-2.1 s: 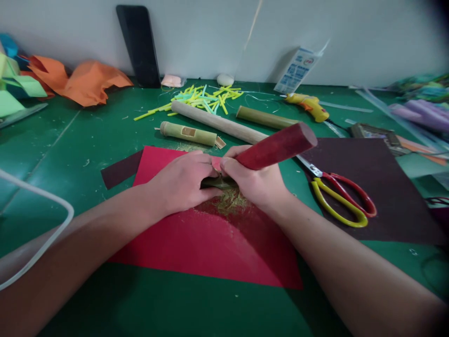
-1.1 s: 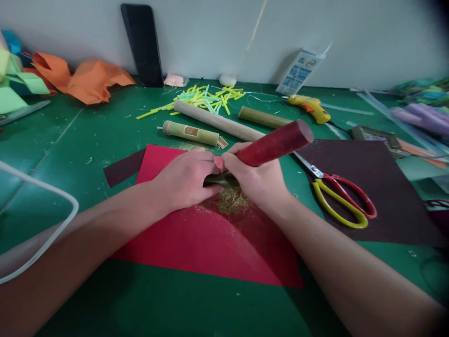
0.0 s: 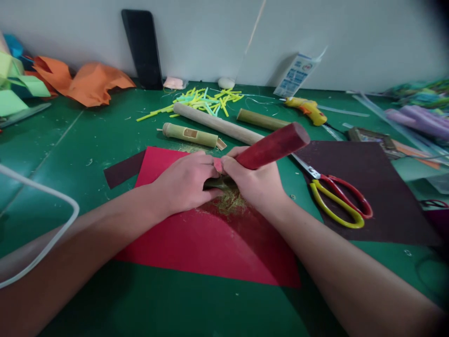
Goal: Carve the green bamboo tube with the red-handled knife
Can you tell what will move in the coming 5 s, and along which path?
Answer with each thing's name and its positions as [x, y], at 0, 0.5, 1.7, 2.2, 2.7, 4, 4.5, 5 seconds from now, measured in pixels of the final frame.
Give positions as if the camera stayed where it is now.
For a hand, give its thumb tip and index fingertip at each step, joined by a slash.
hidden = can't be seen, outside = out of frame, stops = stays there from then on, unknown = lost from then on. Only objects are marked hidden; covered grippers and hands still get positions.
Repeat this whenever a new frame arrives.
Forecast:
red-handled carving knife: [267, 150] [265, 151] [266, 149] [268, 145] [266, 148] [265, 150] [266, 149] [272, 158]

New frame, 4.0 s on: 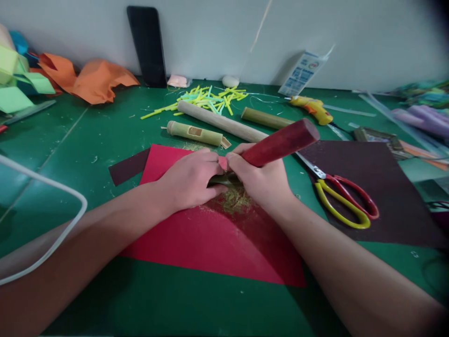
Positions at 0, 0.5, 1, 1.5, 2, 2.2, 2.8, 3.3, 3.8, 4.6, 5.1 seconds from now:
red-handled carving knife: [272, 148] [274, 148] [280, 157] [281, 153] [284, 151] [282, 155] [280, 152] [282, 155] [282, 156] stops
left hand: [224, 186]/[224, 179] [223, 188]/[222, 179] [219, 189]/[221, 180] [219, 191]/[219, 182] stops
right hand: [230, 158]/[233, 169] [228, 158]/[233, 168] [227, 163]/[234, 175] [230, 161]/[234, 173] [232, 164]/[239, 177] [231, 162]/[235, 174] [232, 162]/[236, 174] stops

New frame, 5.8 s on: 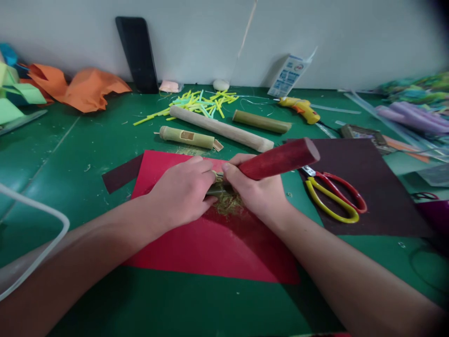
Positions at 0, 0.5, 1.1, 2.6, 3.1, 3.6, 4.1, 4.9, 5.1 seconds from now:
red-handled carving knife: [272, 163] [270, 162] [271, 162] [284, 155] [288, 153] [280, 167] [273, 164] [293, 157] [282, 164]
right hand: [222, 167]/[230, 180] [226, 168]/[232, 181] [223, 166]/[229, 179] [238, 165]/[248, 178] [242, 165]/[253, 178] [230, 168]/[236, 182] [223, 166]/[230, 180] [243, 163]/[250, 177] [232, 164]/[236, 179]

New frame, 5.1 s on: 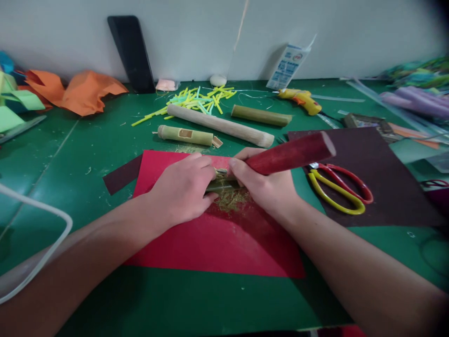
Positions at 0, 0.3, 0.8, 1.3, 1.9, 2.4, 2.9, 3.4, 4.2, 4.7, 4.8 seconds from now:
red-handled carving knife: [283, 157] [276, 157] [282, 153] [290, 147] stops
right hand: [232, 160]/[237, 175] [226, 164]/[230, 176] [238, 162]/[244, 174] [244, 160]/[249, 172] [242, 158]/[249, 172] stops

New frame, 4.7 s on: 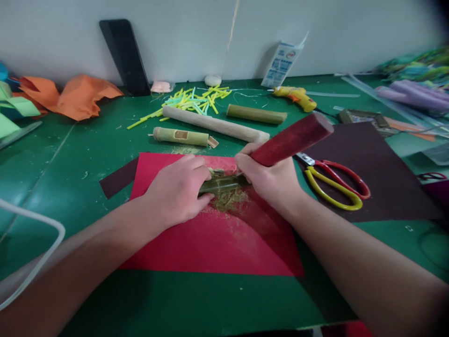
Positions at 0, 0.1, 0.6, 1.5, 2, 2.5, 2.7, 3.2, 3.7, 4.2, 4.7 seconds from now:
red-handled carving knife: [284, 144] [283, 146] [284, 146] [254, 154] [250, 139] [258, 140] [254, 141] [256, 138] [255, 140] [252, 137] [251, 143]
left hand: [208, 191]/[204, 186] [208, 191]/[204, 186] [209, 191]/[204, 185] [211, 187]/[209, 182] [209, 186]/[210, 177] [211, 186]/[205, 181] [211, 187]/[206, 180] stops
right hand: [236, 158]/[244, 172] [235, 158]/[243, 172] [235, 158]/[242, 172] [212, 161]/[220, 172] [215, 157]/[225, 166] [218, 157]/[227, 166] [216, 156]/[223, 166] [219, 163]/[226, 172] [217, 155]/[219, 165] [217, 156]/[222, 165] [216, 163]/[227, 171]

